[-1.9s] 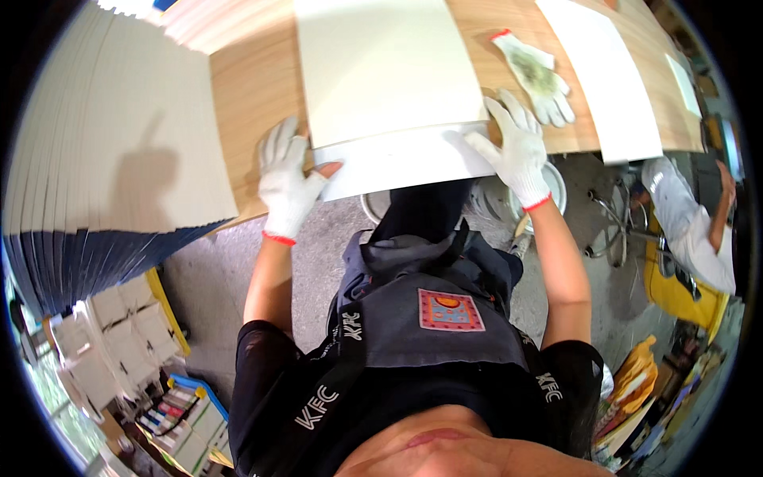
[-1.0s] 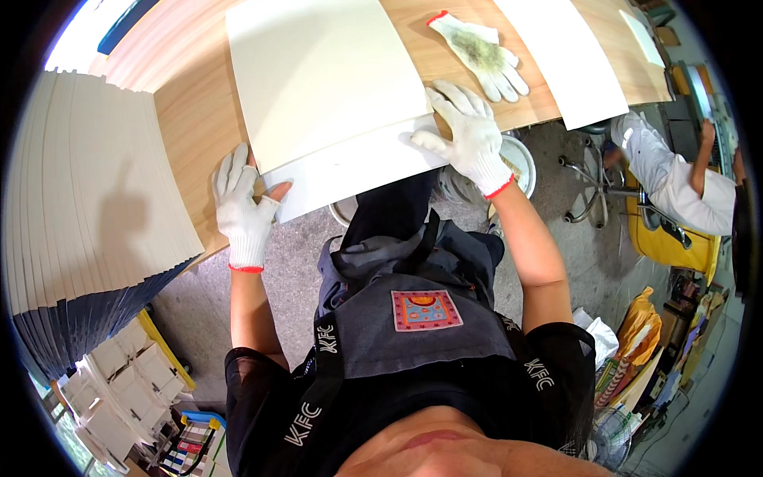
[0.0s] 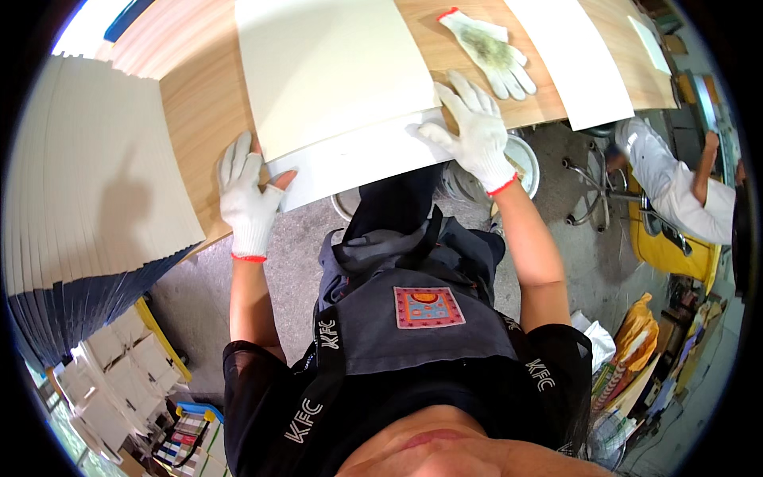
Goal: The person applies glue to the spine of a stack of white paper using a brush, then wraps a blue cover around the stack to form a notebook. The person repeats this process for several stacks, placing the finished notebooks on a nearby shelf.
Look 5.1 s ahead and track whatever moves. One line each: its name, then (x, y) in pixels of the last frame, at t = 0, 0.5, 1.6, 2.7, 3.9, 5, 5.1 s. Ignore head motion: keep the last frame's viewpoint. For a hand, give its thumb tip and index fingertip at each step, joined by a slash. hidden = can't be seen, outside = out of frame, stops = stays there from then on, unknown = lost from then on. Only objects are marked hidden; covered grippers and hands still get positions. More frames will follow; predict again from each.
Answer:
blue cover strip with white back: (358, 155) (358, 155) (369, 148) (363, 155) (364, 157) (352, 121) (349, 115)
left hand: (289, 175)/(259, 147) (310, 197)/(293, 157) (320, 189)/(316, 164) (412, 166)/(420, 150) (424, 155)/(437, 135) (287, 148)/(285, 136) (288, 134)/(277, 125)
right hand: (418, 130)/(442, 86) (424, 127)/(441, 80) (455, 105)/(454, 80) (459, 100)/(462, 74) (467, 99)/(467, 75) (386, 103)/(408, 85) (390, 101)/(408, 80)

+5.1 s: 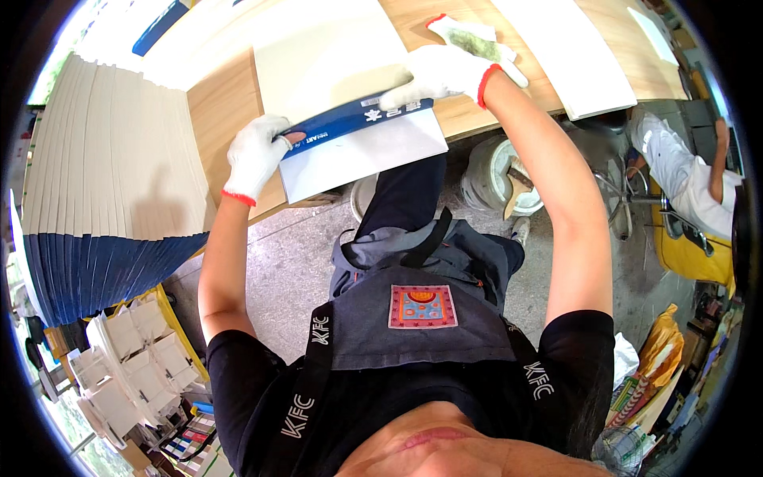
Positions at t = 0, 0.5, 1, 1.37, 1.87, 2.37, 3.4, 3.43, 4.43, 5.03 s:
blue cover strip with white back: (352, 119) (348, 116) (347, 117) (346, 113) (346, 113) (346, 113) (346, 113) (346, 113) (342, 111) (331, 96)
stained white work glove: (477, 44) (477, 44) (477, 44) (474, 48) (341, 137) (288, 157) (478, 106) (479, 93) (499, 69) (499, 69)
left hand: (299, 137)/(290, 131) (300, 133)/(282, 135) (293, 129)/(316, 90) (298, 124)/(376, 105) (309, 119)/(379, 96) (309, 121)/(352, 97) (337, 161)/(351, 128) (337, 162)/(350, 128) (280, 146)/(278, 140) (276, 113)/(272, 116)
right hand: (386, 104)/(406, 86) (388, 90)/(403, 77) (383, 92)/(394, 76) (436, 48)/(439, 35) (355, 146)/(342, 128) (303, 155)/(300, 146) (464, 102)/(452, 95) (468, 93)/(457, 87) (414, 110)/(396, 91) (381, 28)/(372, 36)

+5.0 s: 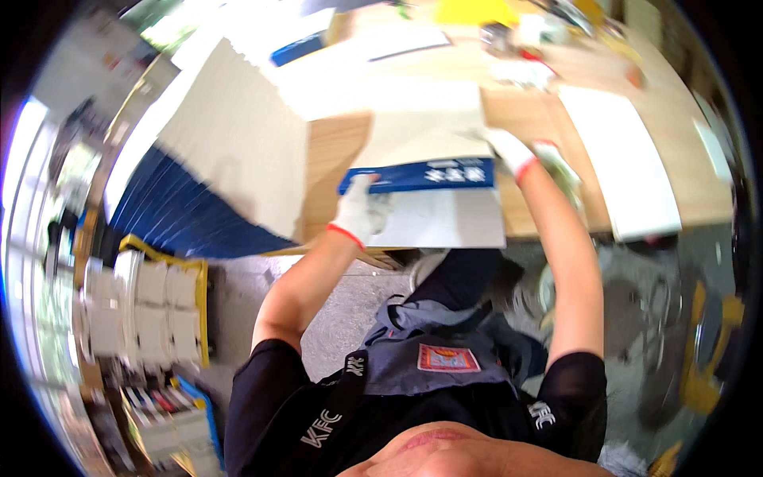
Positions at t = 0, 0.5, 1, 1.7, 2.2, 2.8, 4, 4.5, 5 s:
white paper block: (423, 137) (242, 58) (167, 101) hidden hidden hidden hidden hidden hidden
white paper block: (622, 155) (622, 155) (622, 155) (622, 155) (622, 155) (618, 133) (427, 147) stops
blue cover strip with white back: (420, 176) (239, 161) (163, 140) hidden hidden hidden hidden hidden hidden
left hand: (374, 176)/(370, 177) (129, 203)/(138, 178) (112, 197)/(122, 197) (396, 184)/(399, 135) (609, 183)/(607, 186) (579, 111)/(586, 118) (378, 231)/(364, 199) stops
right hand: (471, 129)/(464, 134) (359, 16)/outside (198, 68)/(227, 70) (408, 208)/(416, 213) (531, 270)/(522, 274) (643, 235)/(623, 228) (475, 220)/(504, 185) stops

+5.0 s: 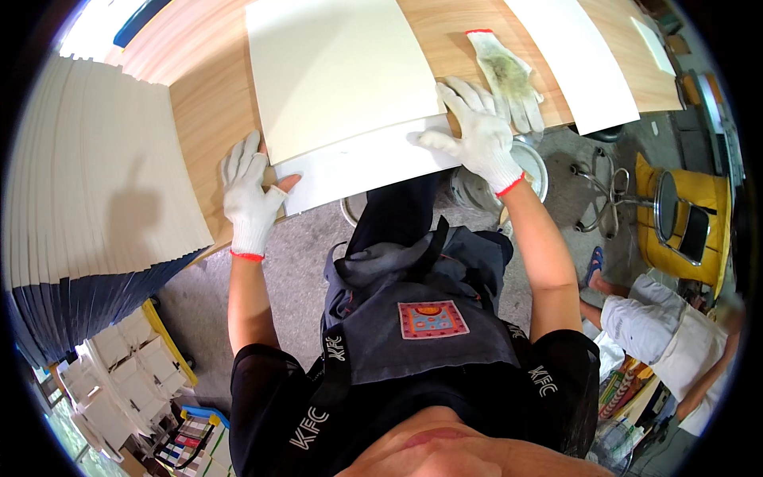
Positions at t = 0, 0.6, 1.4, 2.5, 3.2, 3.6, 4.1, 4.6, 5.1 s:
blue cover strip with white back: (364, 162) (364, 162) (382, 150) (357, 113) (350, 116) (358, 114) stops
stained white work glove: (507, 78) (507, 78) (507, 78) (507, 78) (507, 78) (452, 98) (372, 136) (264, 174) (426, 114)
left hand: (296, 179)/(264, 147) (314, 189)/(297, 138) (320, 180)/(318, 174) (297, 123)/(277, 127) (292, 119)/(337, 83) (306, 121)/(378, 107) (303, 119)/(377, 101) (345, 100)/(388, 100) (366, 112)/(334, 95)
right hand: (421, 137)/(445, 85) (422, 135)/(447, 82) (443, 114)/(455, 77) (391, 95)/(413, 83) (384, 93)/(396, 80) (460, 52)/(464, 28) (382, 148)/(374, 126) (271, 163)/(274, 161) (432, 124)/(441, 103)

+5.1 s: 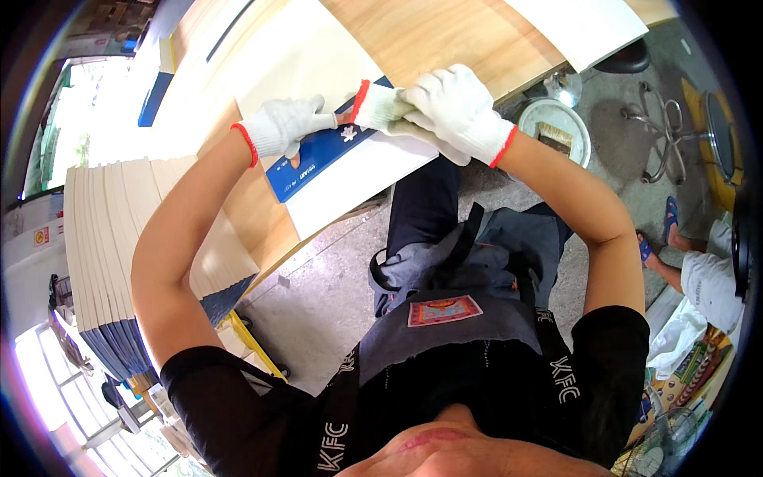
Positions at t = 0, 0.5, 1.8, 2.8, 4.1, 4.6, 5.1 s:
white paper block: (304, 72) (304, 72) (292, 76) (50, 274) hidden hidden hidden
white paper block: (578, 18) (578, 18) (578, 18) (578, 18) (578, 18) outside outside
blue cover strip with white back: (330, 143) (330, 143) (315, 123) (80, 298) hidden hidden hidden
stained white work glove: (399, 113) (430, 72) (453, 44) stops
left hand: (342, 134)/(315, 128) (328, 150)/(352, 120) (269, 165)/(267, 161) (88, 364)/(91, 352) (514, 13)/(534, 31) (519, 1)/(528, 19) outside
right hand: (410, 120)/(412, 96) (442, 70)/(434, 47) (334, 26)/(345, 45) (43, 238)/(49, 214) (469, 161)/(467, 158) (503, 160)/(494, 161) (612, 60)/(588, 59)

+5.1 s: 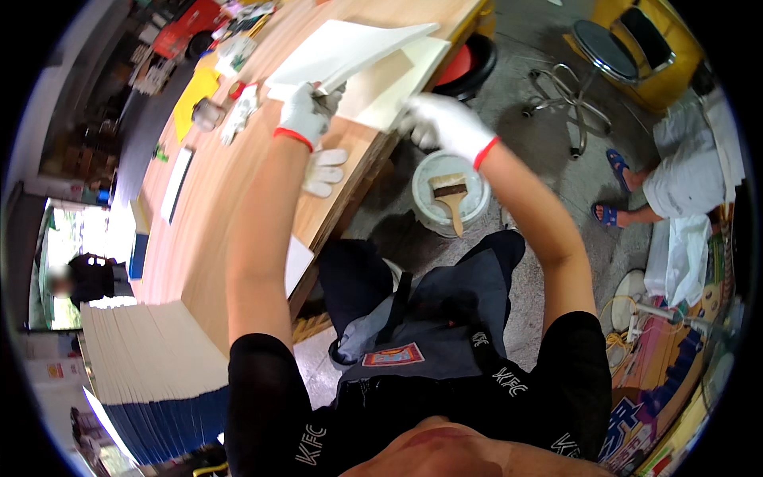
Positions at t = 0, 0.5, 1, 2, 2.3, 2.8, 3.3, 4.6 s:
white paper block: (346, 54) (238, 223) (236, 242) stops
left hand: (311, 81)/(329, 79) (209, 276)/(208, 263) (250, 309)/(226, 303) (268, 318)/(239, 307) (269, 316)/(241, 305) (269, 317)/(240, 306) (270, 320)/(244, 305) (305, 283)/(298, 271)
right hand: (410, 100)/(400, 112) (268, 189)/(285, 194) (281, 221)/(285, 187) (297, 250)/(285, 204) (300, 249)/(287, 202) (297, 250)/(287, 203) (297, 250)/(287, 201) (290, 214)/(284, 196)

